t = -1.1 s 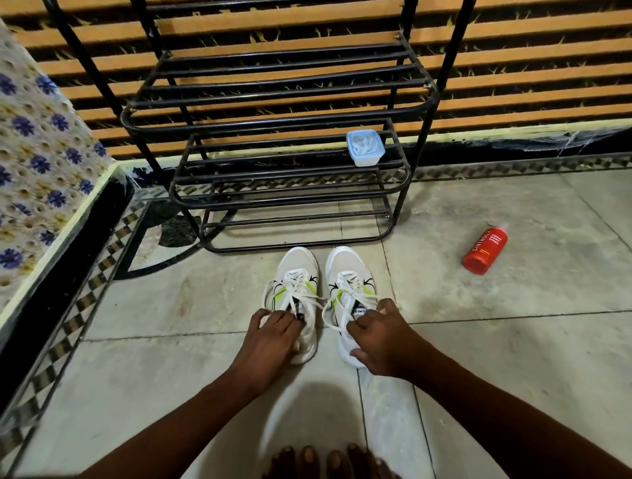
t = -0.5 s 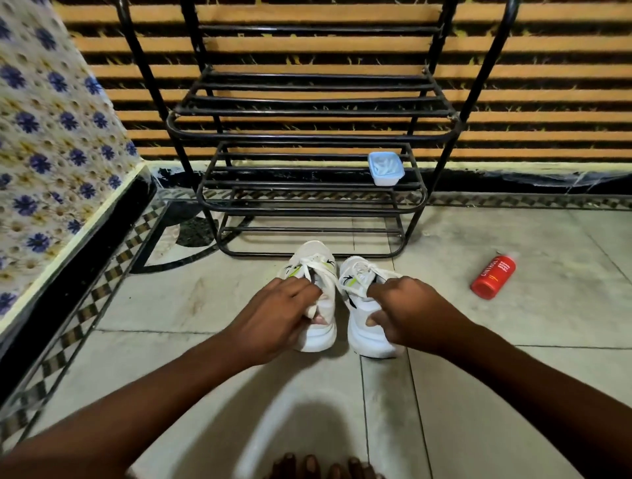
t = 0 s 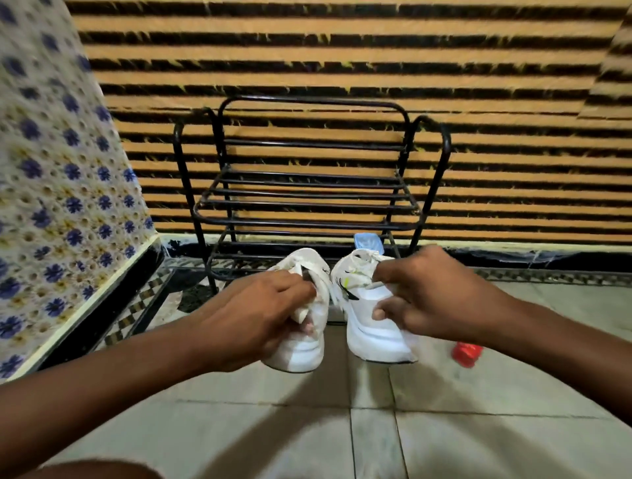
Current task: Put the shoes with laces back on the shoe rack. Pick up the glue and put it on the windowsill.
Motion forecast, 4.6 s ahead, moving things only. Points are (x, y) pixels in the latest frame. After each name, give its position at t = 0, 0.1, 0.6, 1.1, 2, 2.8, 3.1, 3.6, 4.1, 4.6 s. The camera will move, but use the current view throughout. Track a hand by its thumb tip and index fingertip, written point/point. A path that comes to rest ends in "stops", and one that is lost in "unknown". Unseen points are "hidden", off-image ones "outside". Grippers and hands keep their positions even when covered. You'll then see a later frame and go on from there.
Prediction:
white sneaker (left shoe): (299, 310) (300, 300) (304, 215) (297, 204) (311, 186) (294, 187) stops
white sneaker (right shoe): (370, 306) (374, 295) (363, 223) (346, 203) (345, 194) stops
red pump bottle: (468, 353) (468, 353) (468, 353) (468, 353) (468, 353) (468, 353) (468, 353) (484, 336) (581, 129) outside
left hand: (302, 323)/(302, 311) (306, 306)/(306, 294) (301, 208)/(312, 195) (291, 192)/(304, 190) (332, 176)/(328, 156) (479, 303)/(479, 288) (481, 347)/(469, 341) (490, 343)/(483, 338) (607, 119)/(579, 130) outside
right hand: (372, 310)/(400, 300) (374, 295)/(402, 281) (356, 216)/(369, 212) (344, 190)/(344, 184) (351, 185)/(357, 160) (509, 295)/(511, 294) (496, 333)/(500, 335) (483, 314)/(487, 326) (588, 95)/(597, 104) outside

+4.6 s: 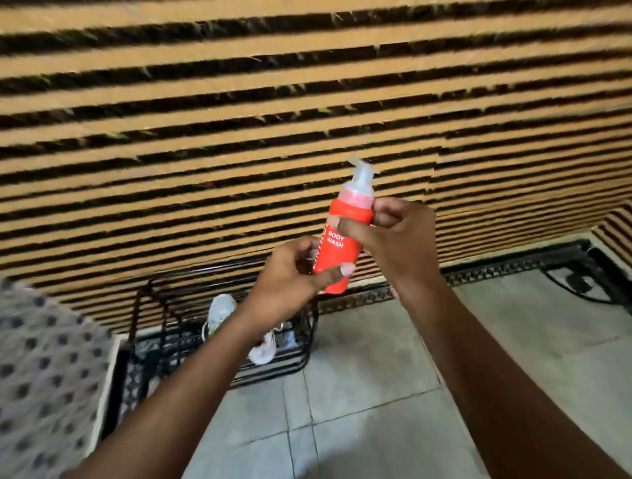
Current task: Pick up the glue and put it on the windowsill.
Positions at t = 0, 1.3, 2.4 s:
red pump bottle: (345, 235) outside outside
left hand: (352, 269)/(339, 251) outside outside
right hand: (332, 222)/(356, 226) outside outside

